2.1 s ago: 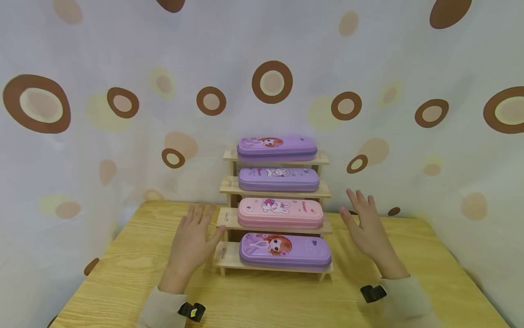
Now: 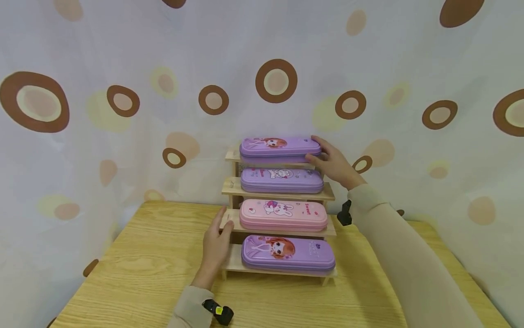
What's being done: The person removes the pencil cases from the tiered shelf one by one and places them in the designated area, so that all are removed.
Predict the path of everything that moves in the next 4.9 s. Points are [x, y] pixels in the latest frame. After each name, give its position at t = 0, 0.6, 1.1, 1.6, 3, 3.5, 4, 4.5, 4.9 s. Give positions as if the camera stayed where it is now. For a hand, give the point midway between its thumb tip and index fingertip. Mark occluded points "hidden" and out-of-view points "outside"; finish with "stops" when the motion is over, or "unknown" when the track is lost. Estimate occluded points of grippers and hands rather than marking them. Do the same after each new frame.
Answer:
purple pencil case with cartoon girl: [281, 148] [283, 148] [293, 150] [307, 153] [372, 187] [386, 207] [385, 219] [382, 226] [380, 232]
right hand: [313, 147] [315, 149] [326, 151] [341, 155] [405, 196] [420, 215] [418, 222] [411, 226] [408, 234]

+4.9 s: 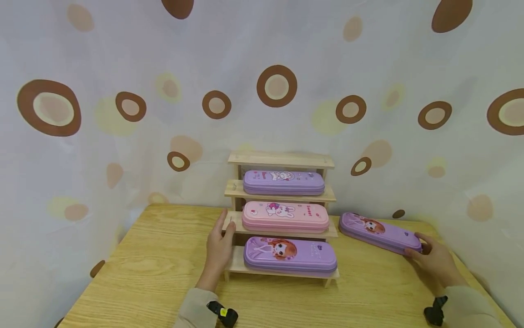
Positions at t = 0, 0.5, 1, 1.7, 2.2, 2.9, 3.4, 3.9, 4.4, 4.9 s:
lavender pencil case with white bunny: [284, 182] [284, 182] [284, 182] [284, 182] [284, 182] [284, 182] [284, 182] [286, 185] [293, 192] [306, 198]
right hand: [410, 236] [411, 226] [399, 211] [365, 195] [333, 186] [311, 181] [311, 183] [312, 186] [320, 196] [333, 202]

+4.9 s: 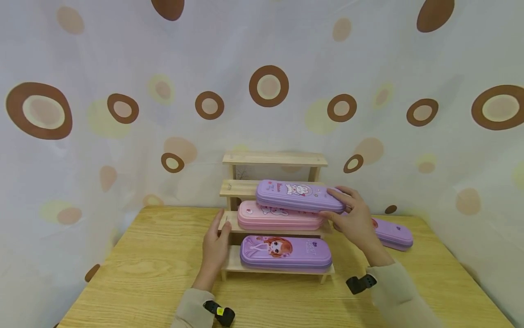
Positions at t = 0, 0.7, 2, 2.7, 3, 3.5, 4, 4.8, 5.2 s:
lavender pencil case with white bunny: [300, 196] [321, 205] [383, 233] [378, 247] stops
right hand: [327, 199] [349, 212] [411, 241] [402, 248] [399, 251] [399, 254] [400, 243] [367, 220] [336, 217]

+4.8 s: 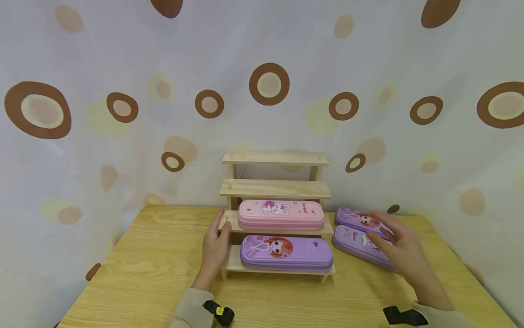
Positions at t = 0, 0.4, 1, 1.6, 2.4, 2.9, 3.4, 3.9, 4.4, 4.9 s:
pink pencil case with white bunny: [281, 214] [281, 214] [281, 214] [281, 214] [283, 216] [286, 218] [292, 221] [307, 224] [326, 228] [354, 231]
right hand: [369, 220] [337, 217] [311, 211] [303, 215] [306, 216] [310, 219] [316, 221] [330, 226] [348, 231] [376, 238]

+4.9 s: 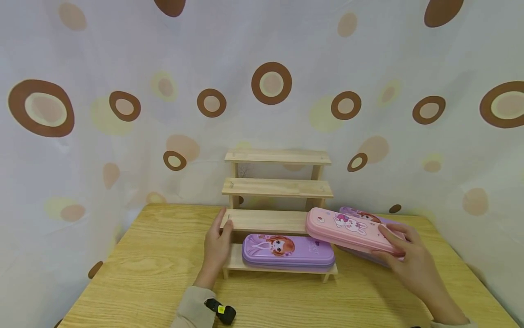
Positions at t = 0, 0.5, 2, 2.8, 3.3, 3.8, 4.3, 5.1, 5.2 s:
pink pencil case with white bunny: [355, 231] [375, 239] [380, 264] [378, 262] stops
right hand: [377, 238] [396, 247] [400, 270] [401, 264] [392, 254] [368, 247] [338, 246] [309, 251] [308, 251]

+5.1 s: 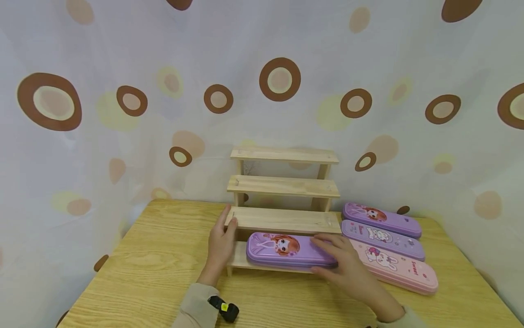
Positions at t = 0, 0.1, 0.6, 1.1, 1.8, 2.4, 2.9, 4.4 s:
purple pencil case with cartoon girl: [292, 250] [292, 250] [293, 251] [297, 255] [319, 259] [343, 267] [369, 275] [396, 297]
right hand: [315, 251] [313, 251] [312, 254] [317, 257] [338, 262] [362, 270] [386, 279] [415, 302]

